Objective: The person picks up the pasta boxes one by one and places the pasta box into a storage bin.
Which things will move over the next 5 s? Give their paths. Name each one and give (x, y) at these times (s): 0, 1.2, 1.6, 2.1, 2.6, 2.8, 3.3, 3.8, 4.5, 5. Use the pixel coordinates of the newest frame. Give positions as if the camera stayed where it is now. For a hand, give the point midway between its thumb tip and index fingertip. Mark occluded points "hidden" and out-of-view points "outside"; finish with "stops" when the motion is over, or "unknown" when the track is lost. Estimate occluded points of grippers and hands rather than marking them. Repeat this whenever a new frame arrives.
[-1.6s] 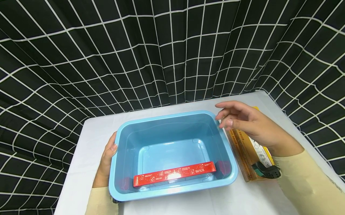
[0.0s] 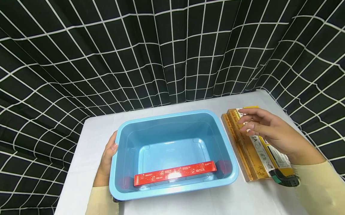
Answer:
yellow pasta box: (272, 142) (272, 142) (272, 142) (272, 142) (272, 142) (272, 142) (272, 142) (272, 142) (266, 136) (264, 136)
right hand: (247, 118) (267, 121) (272, 122) (278, 124) (281, 124) (282, 125) (282, 127) (280, 132) (276, 136) (275, 137)

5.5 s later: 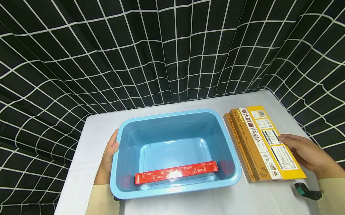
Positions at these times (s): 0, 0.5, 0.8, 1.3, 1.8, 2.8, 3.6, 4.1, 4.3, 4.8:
right hand: (280, 139) (280, 138) (281, 138) (281, 138) (284, 136) (286, 133) (284, 132) stops

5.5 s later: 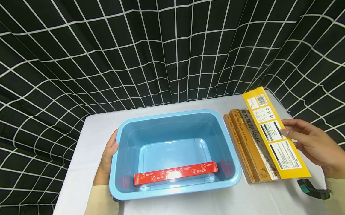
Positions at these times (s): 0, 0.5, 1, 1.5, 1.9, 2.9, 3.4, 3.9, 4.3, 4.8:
yellow pasta box: (272, 131) (270, 129) (267, 129) (262, 128) (259, 127) (250, 126) (243, 122) (237, 121) (232, 119) (225, 118)
right hand: (283, 129) (281, 127) (278, 126) (273, 125) (270, 125) (260, 123) (253, 118) (247, 116) (242, 114) (235, 111)

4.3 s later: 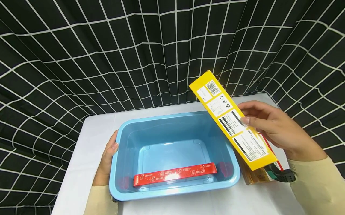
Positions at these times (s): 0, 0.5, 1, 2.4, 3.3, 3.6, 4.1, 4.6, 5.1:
yellow pasta box: (231, 120) (224, 119) (217, 115) (194, 118) (179, 124) (175, 128) (169, 130) (166, 138) (167, 146)
right hand: (241, 115) (234, 112) (229, 109) (200, 109) (185, 115) (180, 119) (173, 122) (169, 132) (171, 141)

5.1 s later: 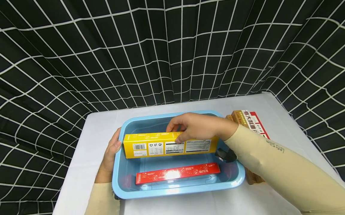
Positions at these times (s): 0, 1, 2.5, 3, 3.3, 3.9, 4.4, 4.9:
yellow pasta box: (170, 145) (173, 155) (175, 160) (175, 161) stops
right hand: (174, 140) (176, 150) (178, 156) (178, 157) (175, 155) (174, 153) (172, 149) (172, 147)

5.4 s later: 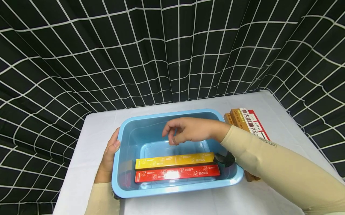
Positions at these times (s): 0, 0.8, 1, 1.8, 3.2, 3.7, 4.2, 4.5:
right hand: (171, 141) (171, 130) (171, 128) (173, 124) (196, 111) (203, 110) (212, 110) (217, 108)

